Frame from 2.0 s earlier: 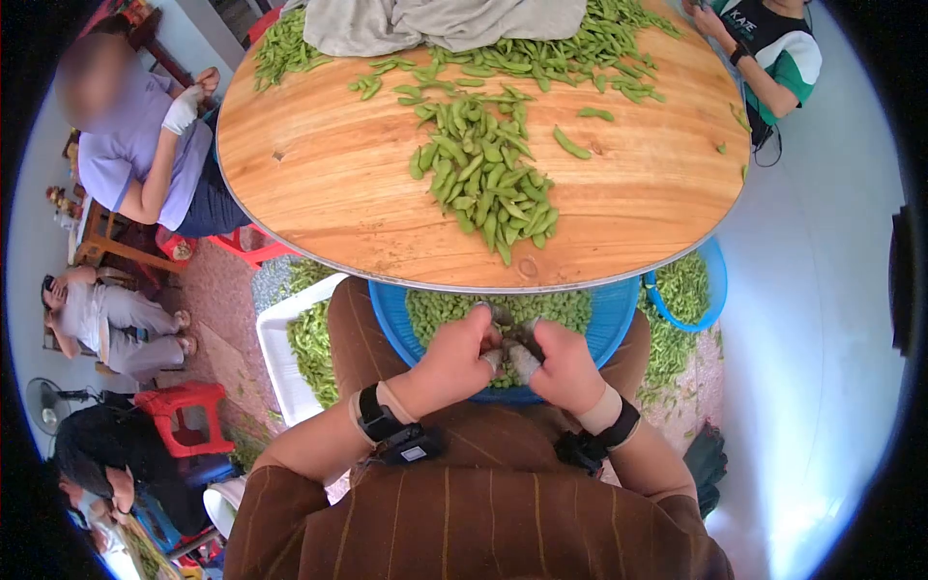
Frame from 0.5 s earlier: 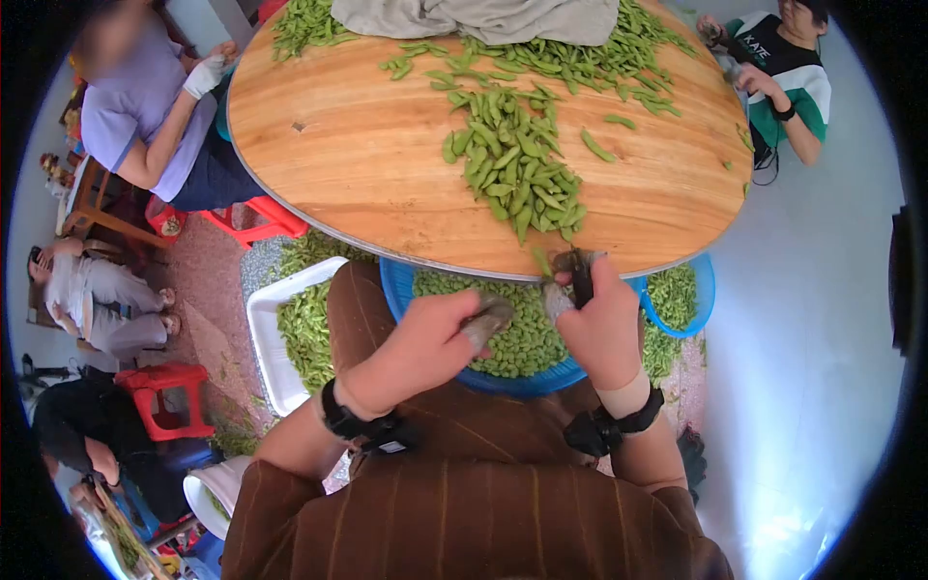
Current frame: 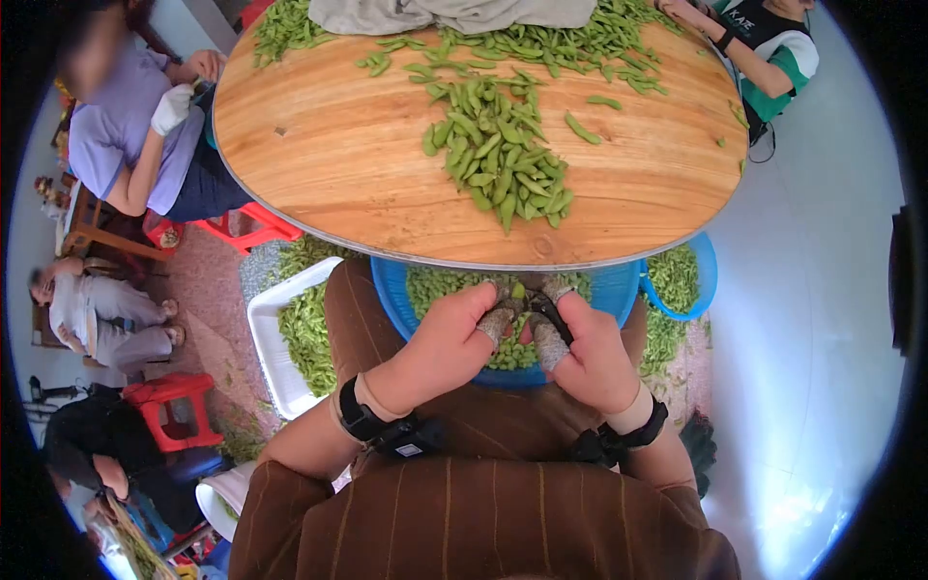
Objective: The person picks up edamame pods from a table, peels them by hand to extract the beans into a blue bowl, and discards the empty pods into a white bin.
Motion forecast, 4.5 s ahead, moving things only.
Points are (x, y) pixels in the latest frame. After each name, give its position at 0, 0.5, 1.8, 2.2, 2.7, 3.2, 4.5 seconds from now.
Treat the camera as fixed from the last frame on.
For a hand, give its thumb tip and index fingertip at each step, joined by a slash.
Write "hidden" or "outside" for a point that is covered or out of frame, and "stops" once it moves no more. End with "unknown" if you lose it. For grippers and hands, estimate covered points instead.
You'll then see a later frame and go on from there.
small black cutting tool: (548, 312) (551, 320) (554, 320) (546, 320) (511, 223) (549, 289) (557, 313)
green edamame pod: (518, 291) (529, 316) (515, 318) (510, 327) hidden hidden hidden
green edamame pod: hidden hidden hidden hidden hidden (509, 247) (523, 317)
left hand: (479, 322)/(513, 313) (509, 346)/(508, 342) (487, 333)/(484, 333) (496, 342)/(498, 345) (403, 320)/(385, 314) (501, 274)/(512, 271) (508, 314)/(513, 324)
right hand: (541, 330)/(535, 320) (555, 334)/(526, 315) (541, 328)/(553, 311) (525, 337)/(529, 335) (519, 249)/(526, 221) (516, 303)/(533, 279) (536, 331)/(537, 309)

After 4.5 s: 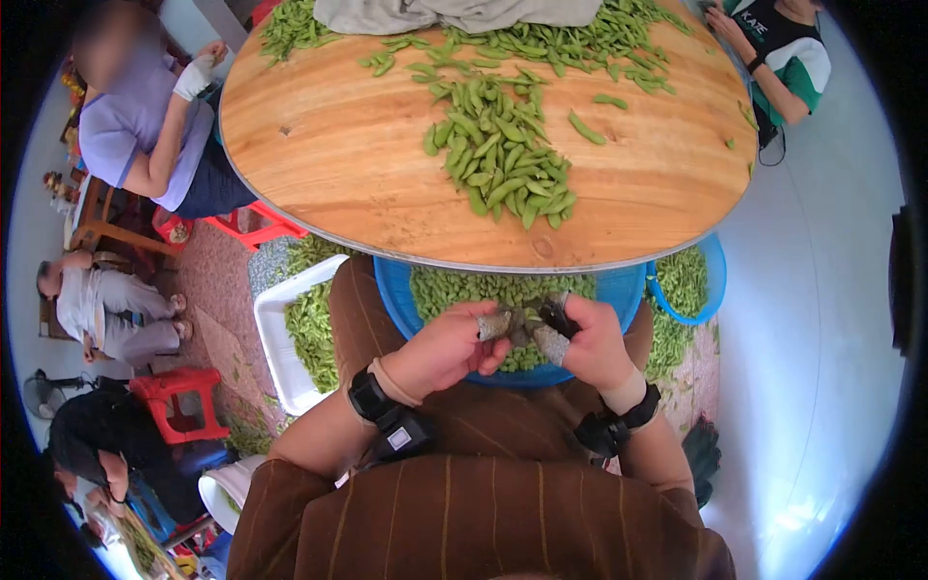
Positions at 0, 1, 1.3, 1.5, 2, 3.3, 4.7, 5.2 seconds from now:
small black cutting tool: (557, 316) (542, 332) (561, 291) (573, 275) (577, 296) (577, 306) (555, 320) (545, 315)
green edamame pod: hidden hidden (521, 263) (525, 285) (528, 289) (524, 307) (534, 302) (523, 300)
left hand: (507, 316)/(512, 326) (469, 180)/(462, 156) (476, 270)/(490, 254) (500, 301)/(513, 283) (522, 310)/(534, 295) (512, 327)/(516, 322) (520, 328)/(526, 325) (506, 327)/(508, 325)
right hand: (535, 334)/(537, 311) (540, 343)/(554, 337) (534, 307)/(529, 306) (550, 282)/(543, 276) (554, 309)/(550, 295) (552, 316)/(560, 291) (555, 335)/(539, 316) (549, 330)/(533, 318)

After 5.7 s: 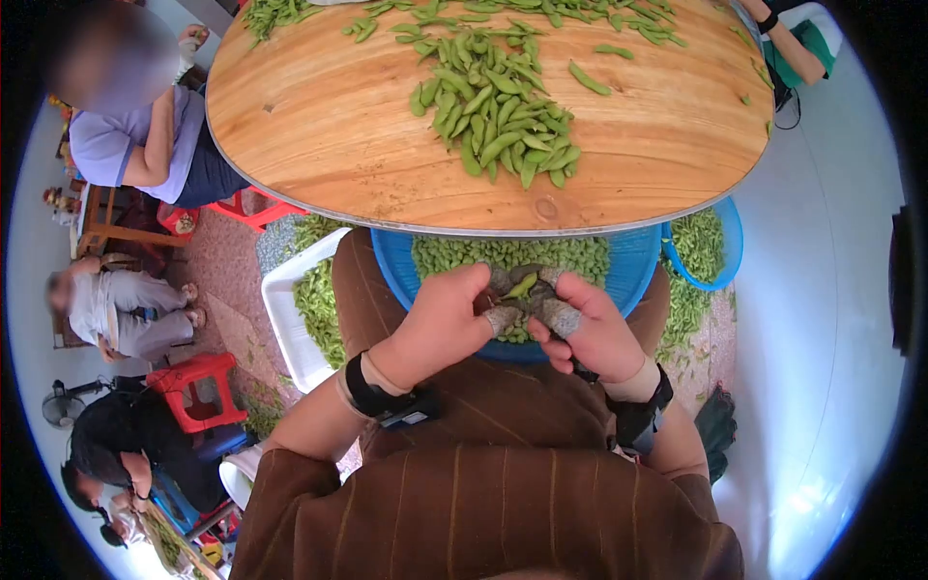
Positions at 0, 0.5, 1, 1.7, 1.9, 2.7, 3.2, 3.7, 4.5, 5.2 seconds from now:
small black cutting tool: (544, 294) (565, 286) (536, 317) (532, 311) (537, 304) (620, 104) (577, 318) (561, 295) (530, 293) (539, 292)
green edamame pod: (522, 286) (518, 303) (503, 325) (484, 349) (480, 351) hidden hidden hidden hidden hidden
long curved edamame pod: (589, 80) (589, 80) (589, 80) (589, 80) (589, 80) (593, 93) (533, 323) (506, 274) (498, 292) (512, 291)
left hand: (503, 295)/(507, 299) (499, 296)/(500, 313) (488, 339)/(484, 333) (482, 334)/(494, 338) (479, 336)/(494, 341) (381, 310)/(385, 285) (496, 347)/(490, 330) (487, 312)/(495, 304) (493, 305)/(490, 308) (483, 316)/(490, 316)
right hand: (540, 307)/(519, 286) (542, 299)/(543, 272) (519, 343)/(540, 323) (521, 325)/(537, 311) (527, 320)/(544, 307) (612, 120)/(628, 106) (557, 349)/(554, 310) (552, 311)/(543, 282) (528, 304)/(505, 289) (530, 311)/(536, 285)

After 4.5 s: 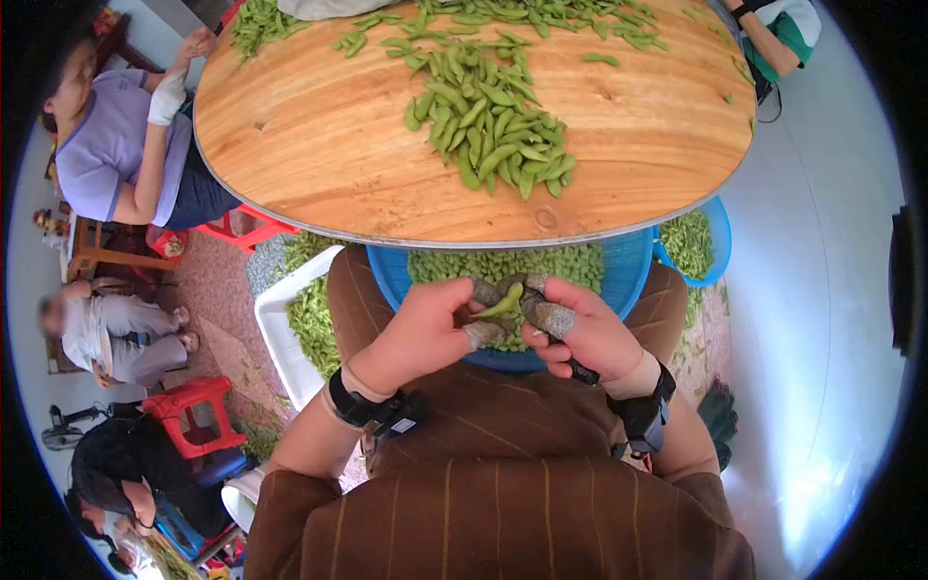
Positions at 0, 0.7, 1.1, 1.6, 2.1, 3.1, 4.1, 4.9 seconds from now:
small black cutting tool: (534, 302) (540, 300) (546, 284) (532, 297) (537, 296) (555, 280) (574, 287) (554, 292)
long curved edamame pod: (502, 303) (514, 301) (500, 309) (500, 282) (509, 281) (522, 292) hidden hidden
green edamame pod: hidden hidden hidden hidden hidden hidden (515, 249) (520, 272)
left hand: (498, 316)/(495, 319) (487, 327)/(494, 327) (475, 335)/(483, 332) (490, 292)/(496, 299) (489, 304)/(495, 296) (512, 280)/(516, 298) (515, 267)/(539, 285) (507, 303)/(512, 296)
right hand: (533, 313)/(509, 300) (532, 320)/(537, 293) (543, 302)/(551, 284) (516, 314)/(528, 306) (536, 317)/(529, 297) (537, 294)/(535, 301) (535, 290)/(551, 265) (550, 320)/(545, 300)

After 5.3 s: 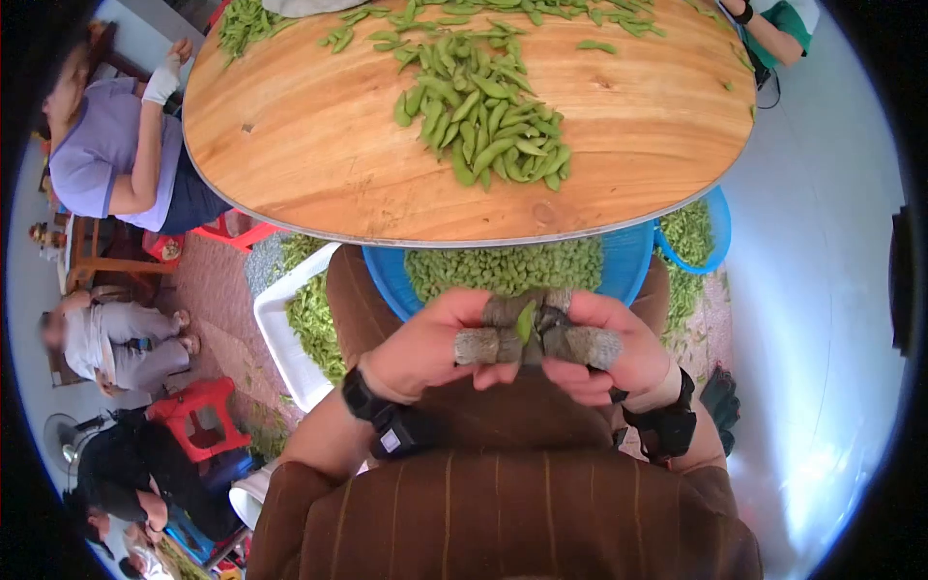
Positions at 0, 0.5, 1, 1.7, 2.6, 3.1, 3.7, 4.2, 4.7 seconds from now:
small black cutting tool: (551, 319) (552, 286) (545, 317) (544, 302) (558, 288) (532, 307) (533, 309) (585, 227) (601, 246)
green edamame pod: (526, 320) (521, 276) (524, 307) (526, 282) (505, 283) (510, 295) (509, 307) (345, 326) hidden
left hand: (521, 342)/(528, 347) (499, 304)/(508, 302) (508, 331)/(511, 331) (513, 310)/(502, 303) (481, 320)/(498, 320) (492, 310)/(498, 312) (492, 324)/(489, 316) (329, 342)/(324, 337) (496, 286)/(508, 273)
right hand: (558, 328)/(521, 306) (549, 304)/(540, 303) (548, 335)/(518, 325) (543, 315)/(534, 319) (548, 300)/(564, 292) (540, 316)/(538, 296) (529, 324)/(540, 308) (562, 246)/(563, 218) (564, 239)/(574, 213)

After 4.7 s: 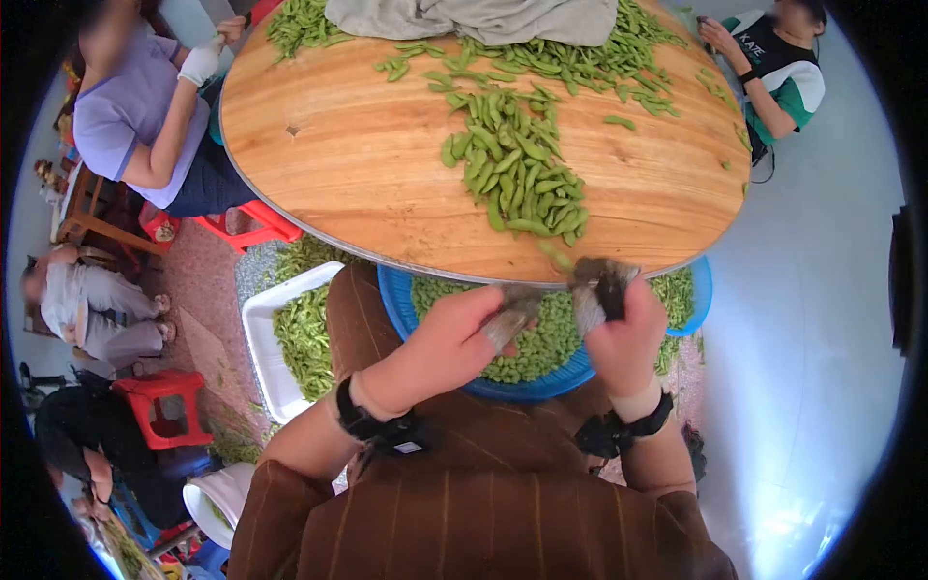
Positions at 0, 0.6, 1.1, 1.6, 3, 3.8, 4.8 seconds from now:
small black cutting tool: (610, 294) (566, 327) (559, 340) (565, 349) (553, 288) (574, 330) (566, 342)
green edamame pod: (555, 257) (537, 305) (534, 339) (530, 339) (347, 357) hidden hidden
green edamame pod: (528, 226) (528, 226) (528, 226) (528, 226) (528, 226) (543, 306) (538, 333)
left hand: (517, 320)/(527, 310) (522, 334)/(537, 335) (531, 356)/(520, 353) (521, 330)/(527, 351) (347, 357)/(335, 354) (528, 332)/(541, 318) (519, 334)/(529, 348)
right hand: (581, 286)/(592, 266) (556, 353)/(553, 337) (555, 354)/(536, 339) (563, 359)/(547, 352) (554, 310)/(557, 280) (571, 342)/(555, 328) (566, 357)/(548, 343)

